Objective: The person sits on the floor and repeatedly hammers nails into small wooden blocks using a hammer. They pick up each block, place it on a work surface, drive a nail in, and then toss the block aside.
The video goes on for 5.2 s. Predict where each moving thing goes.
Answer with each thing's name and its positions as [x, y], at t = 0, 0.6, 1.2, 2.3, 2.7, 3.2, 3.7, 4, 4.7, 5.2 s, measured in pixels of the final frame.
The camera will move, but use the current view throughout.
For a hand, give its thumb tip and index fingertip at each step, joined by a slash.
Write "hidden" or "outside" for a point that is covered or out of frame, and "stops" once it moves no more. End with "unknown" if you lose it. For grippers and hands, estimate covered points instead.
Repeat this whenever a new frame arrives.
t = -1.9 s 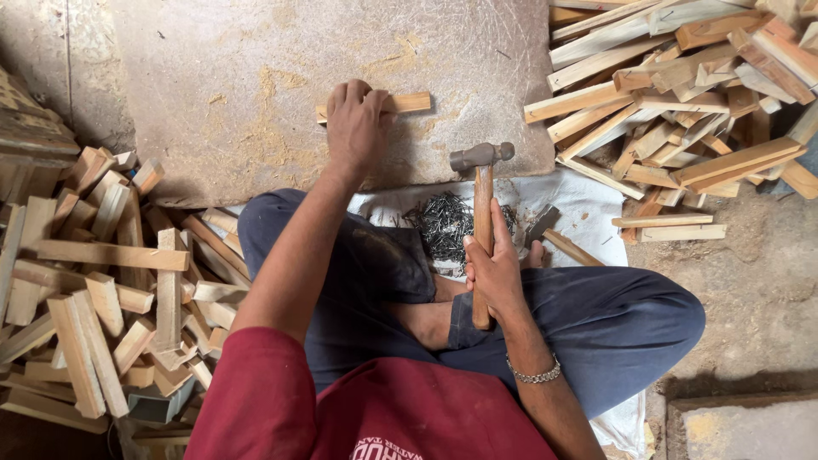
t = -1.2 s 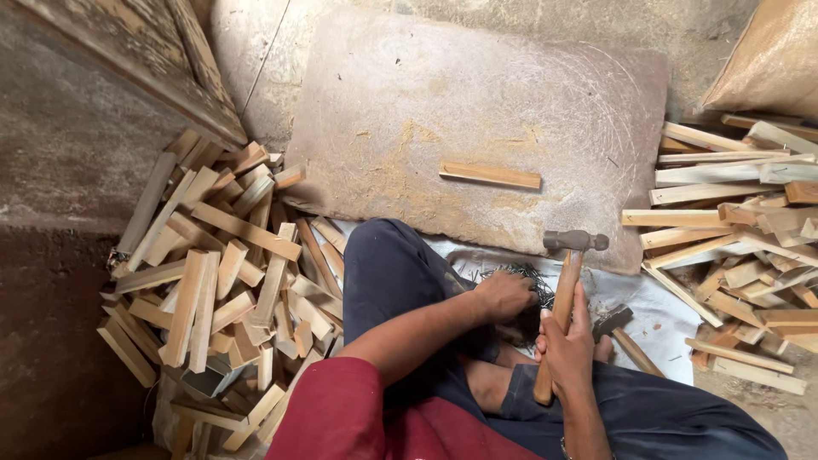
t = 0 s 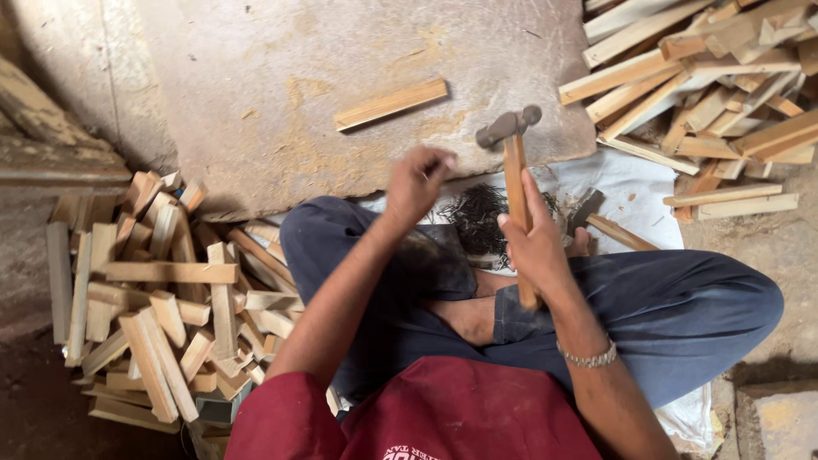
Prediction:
ball-peen hammer with wooden handle: [516, 192] [518, 202] [516, 185] [506, 156] [502, 227] [491, 232] [501, 227] [522, 214] [518, 219] [513, 224]
tan-orange wooden block: [391, 105] [384, 109] [381, 109] [388, 105] [400, 102] [769, 127] hidden hidden hidden [802, 157]
two-tone orange and cream wooden block: hidden hidden hidden hidden hidden hidden hidden [199, 194] [186, 139] [401, 77]
left hand: [449, 167]/[450, 163] [431, 84]/[433, 78] [438, 90]/[430, 56] [425, 91]/[406, 39] [379, 113]/[383, 67] [678, 130]/[731, 71] [489, 179]/[491, 173] [216, 194]/[211, 186] [120, 158]/[113, 127] [407, 94]/[402, 69]
right hand: [503, 224]/[530, 175] [503, 231]/[527, 183] [500, 210]/[523, 154] [496, 192]/[516, 140] [489, 247]/[509, 205] [480, 245]/[488, 214] [494, 253]/[513, 217] [509, 231]/[530, 186] [504, 235]/[529, 188] [502, 238]/[522, 198]

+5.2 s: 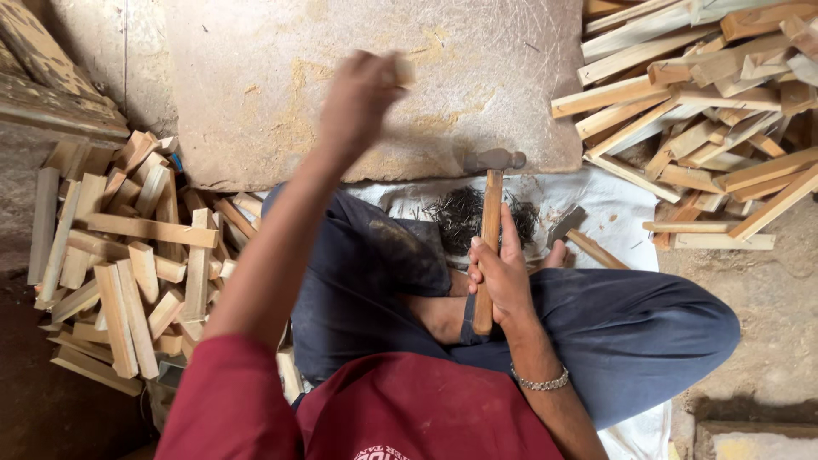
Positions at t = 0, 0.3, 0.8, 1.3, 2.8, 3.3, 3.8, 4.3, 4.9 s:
ball-peen hammer with wooden handle: [489, 230] [491, 226] [498, 225] [484, 134] [509, 212] [489, 127] [493, 95] [473, 115] [507, 208]
two-tone orange and cream wooden block: [396, 73] [389, 102] [395, 97] [395, 97] [375, 106] [375, 103] stops
left hand: [401, 91]/[399, 66] [440, 102]/[435, 64] [475, 239]/[475, 232] [487, 230]/[487, 221] [430, 89]/[429, 89] [443, 95]/[419, 46] [442, 98]/[410, 41] [419, 95]/[405, 42] [437, 100]/[433, 50]
right hand: [476, 242]/[502, 206] [475, 243]/[504, 207] [482, 240]/[513, 205] [469, 167]/[494, 116] [489, 232]/[521, 194] [474, 180]/[500, 132] [477, 157]/[501, 114] [471, 168]/[478, 110] [493, 228]/[518, 184]

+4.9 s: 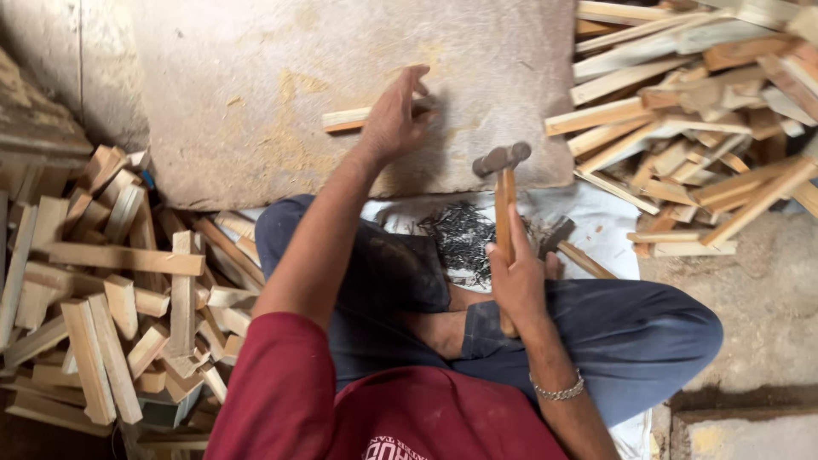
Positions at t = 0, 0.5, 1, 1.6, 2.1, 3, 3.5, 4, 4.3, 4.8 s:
ball-peen hammer with wooden handle: [505, 224] [505, 229] [505, 229] [507, 229] [501, 187] [498, 224] [497, 225] [492, 211] [469, 132] [493, 117]
two-tone orange and cream wooden block: [373, 116] [381, 131] [388, 133] [385, 119] [385, 119] [385, 119] [371, 121] stops
left hand: [430, 113]/[428, 65] [349, 72]/[333, 76] [394, 134]/[392, 122] [463, 252]/[463, 240] [479, 251]/[478, 241] [418, 127]/[421, 130] [407, 99]/[411, 98] [421, 103]/[424, 98] [428, 108]/[397, 62] [401, 113]/[385, 58]
right hand: [491, 243]/[516, 201] [488, 251]/[516, 208] [487, 252]/[516, 209] [489, 251]/[520, 209] [484, 211]/[510, 166] [482, 245]/[510, 203] [482, 246]/[507, 206] [480, 240]/[502, 196] [457, 185]/[478, 135] [467, 169]/[498, 126]

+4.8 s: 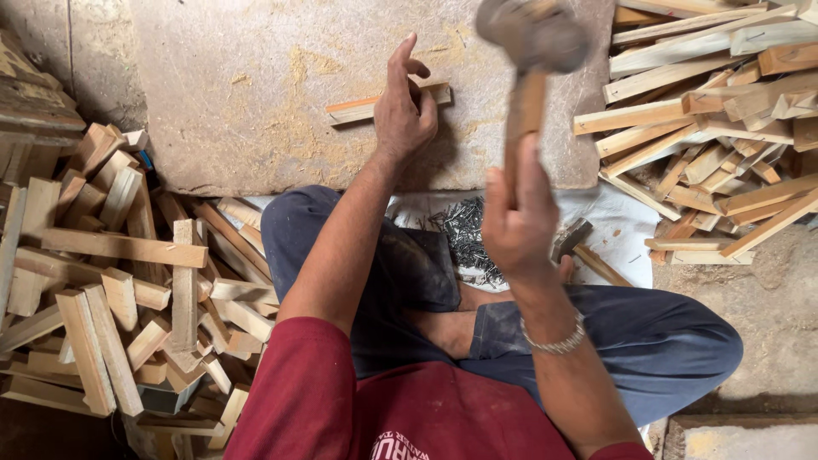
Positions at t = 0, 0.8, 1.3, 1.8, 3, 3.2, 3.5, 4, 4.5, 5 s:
ball-peen hammer with wooden handle: [524, 115] [488, 246] [478, 207] [493, 235] [496, 238] [497, 238] [497, 239] [522, 237] [499, 151] [536, 233]
two-tone orange and cream wooden block: [383, 105] [397, 105] outside hidden [764, 188] stops
pale cream wooden block: hidden hidden hidden hidden [378, 110] [421, 100] [413, 101] stops
left hand: [418, 98]/[406, 38] [370, 113]/[377, 65] [765, 201]/[803, 138] [408, 169]/[410, 162] [318, 105]/[297, 70] [370, 96]/[355, 75] [365, 108]/[342, 91] [479, 265]/[482, 238] [487, 251]/[489, 240] [483, 237]/[488, 222]
right hand: [490, 169]/[529, 125] [476, 266]/[497, 221] [458, 258]/[476, 225] [483, 253]/[503, 227] [484, 256]/[507, 212] [484, 256]/[506, 213] [483, 256]/[506, 214] [500, 261]/[535, 219] [484, 186]/[510, 136] [519, 251]/[547, 205]

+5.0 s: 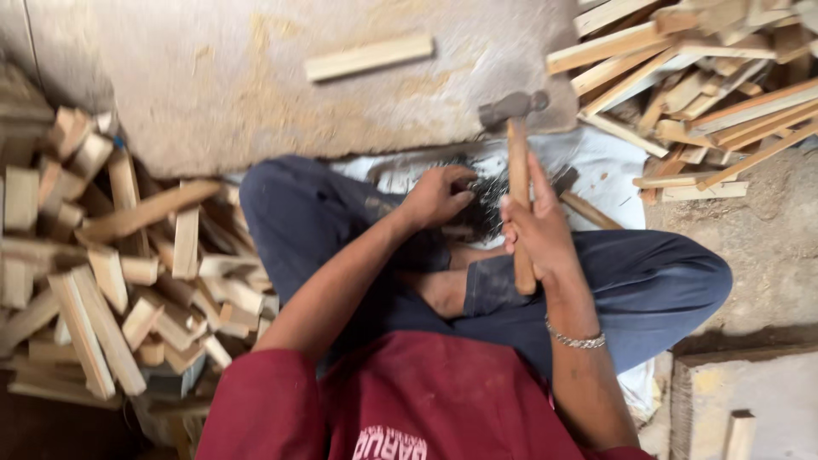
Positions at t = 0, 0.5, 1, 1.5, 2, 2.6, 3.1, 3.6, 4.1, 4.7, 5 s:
ball-peen hammer with wooden handle: [519, 181] [515, 182] [514, 180] [513, 183] [510, 176] [471, 72] [467, 88] [493, 180] stops
pale cream wooden block: [369, 57] [369, 57] [369, 57] [363, 60] [364, 58] [360, 57] [362, 56] [365, 52] [324, 61] [380, 56] [373, 60]
left hand: [468, 197]/[473, 180] [450, 191]/[457, 178] [402, 60]/[406, 58] [409, 41]/[413, 36] [426, 46]/[424, 35] [430, 48]/outside [409, 46]/outside [409, 29]/outside [288, 49]/[262, 39] [391, 58]/[380, 49] [441, 151]/[431, 141]
right hand: [502, 201]/[529, 152] [498, 201]/[524, 155] [495, 203]/[522, 157] [497, 205]/[522, 162] [493, 194]/[523, 141] [461, 122]/[482, 61] [459, 137]/[476, 80] [477, 205]/[505, 157] stops

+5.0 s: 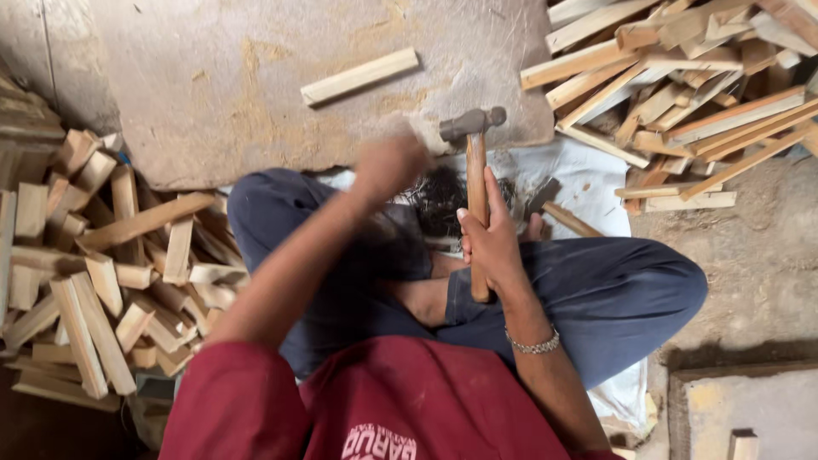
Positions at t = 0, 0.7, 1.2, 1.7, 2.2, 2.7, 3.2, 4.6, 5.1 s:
ball-peen hammer with wooden handle: [477, 192] [456, 94] [484, 173] [487, 185] [485, 190] [486, 189] [466, 111] [455, 203] [454, 164]
pale cream wooden block: [360, 77] [360, 77] [360, 77] [360, 77] [342, 87] [341, 90] [342, 87] [353, 82] [786, 118]
left hand: [427, 164]/[417, 154] [460, 205]/[462, 199] [451, 209]/[466, 197] [409, 142]/[414, 134] [388, 60]/[393, 59] [387, 63]/[394, 63] [402, 73]/[377, 24] [327, 91]/[328, 44] [695, 130]/[719, 67]
right hand: [459, 214]/[488, 171] [446, 138]/[466, 83] [469, 199]/[495, 148] [470, 207]/[496, 161] [467, 210]/[495, 164] [467, 211]/[496, 168] [453, 163]/[477, 107] [442, 221]/[466, 179] [434, 215]/[452, 180]

